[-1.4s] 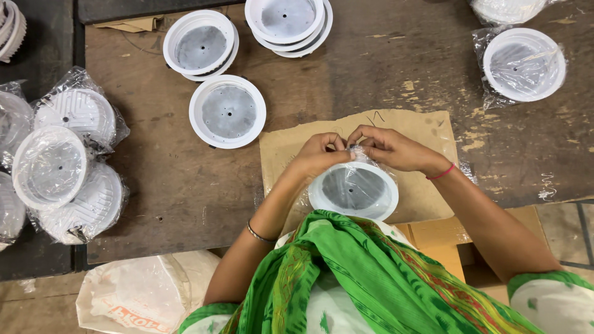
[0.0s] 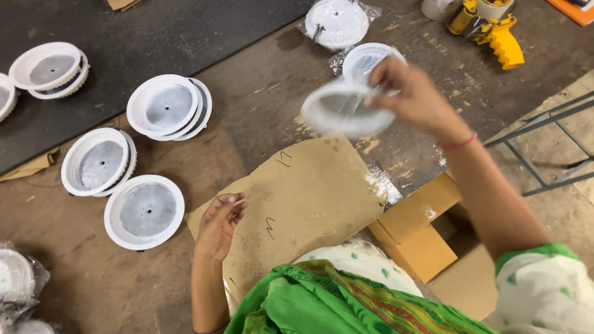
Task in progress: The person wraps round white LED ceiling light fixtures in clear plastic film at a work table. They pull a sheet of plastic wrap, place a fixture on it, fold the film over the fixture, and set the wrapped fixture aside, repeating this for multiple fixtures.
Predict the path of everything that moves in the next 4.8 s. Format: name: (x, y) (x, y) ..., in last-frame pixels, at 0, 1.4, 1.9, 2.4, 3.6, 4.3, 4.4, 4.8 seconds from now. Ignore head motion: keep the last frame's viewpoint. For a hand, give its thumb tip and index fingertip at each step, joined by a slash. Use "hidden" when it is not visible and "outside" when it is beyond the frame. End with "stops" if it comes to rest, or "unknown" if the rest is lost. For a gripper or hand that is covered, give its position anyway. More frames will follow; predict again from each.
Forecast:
round white light fixture in clear plastic: (345, 109) hidden hidden hidden hidden (370, 68) stops
clear plastic bag: hidden hidden hidden hidden (173, 333) (232, 249) (231, 248) (218, 259)
left hand: (231, 200)/(234, 198) (208, 310)/(210, 300) outside outside outside (183, 272)/(180, 266) (184, 266)/(181, 261) (167, 256)/(168, 249)

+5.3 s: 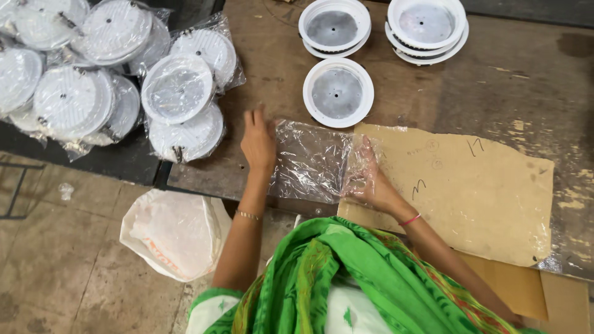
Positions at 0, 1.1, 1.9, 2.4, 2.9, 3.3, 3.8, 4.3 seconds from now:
round white light fixture with black clips: (338, 92) (377, 86) (430, 162) (446, 168) (427, 163) (423, 144) (434, 146) (436, 143)
clear plastic bag: (320, 162) (311, 167) (319, 160) (382, 133) (424, 135) (427, 145) (428, 154) (435, 141)
left hand: (279, 119)/(267, 111) (374, 182)/(338, 148) (358, 143)/(352, 147) (441, 141)/(435, 136) (473, 184)/(476, 180) (493, 205)/(501, 197) (411, 197)/(463, 170) (436, 171)/(454, 167)
right hand: (344, 195)/(368, 136) (381, 120)/(389, 109) (463, 186)/(455, 174) (459, 199)/(456, 185) (442, 202)/(437, 190) (449, 188)/(434, 179) (429, 194)/(419, 199) (475, 216)/(464, 213)

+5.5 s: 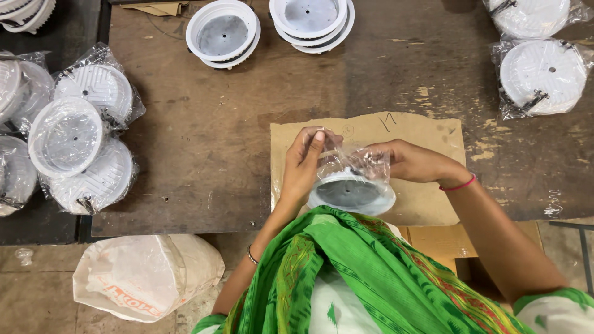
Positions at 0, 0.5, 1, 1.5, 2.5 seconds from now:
left hand: (320, 134)/(331, 135) (311, 133)/(316, 124) (329, 178)/(320, 155) (368, 179)/(347, 149) (355, 162)/(354, 147)
right hand: (371, 175)/(352, 159) (362, 177)/(351, 167) (357, 167)/(349, 157) (357, 167)/(351, 163) (368, 161)/(358, 153)

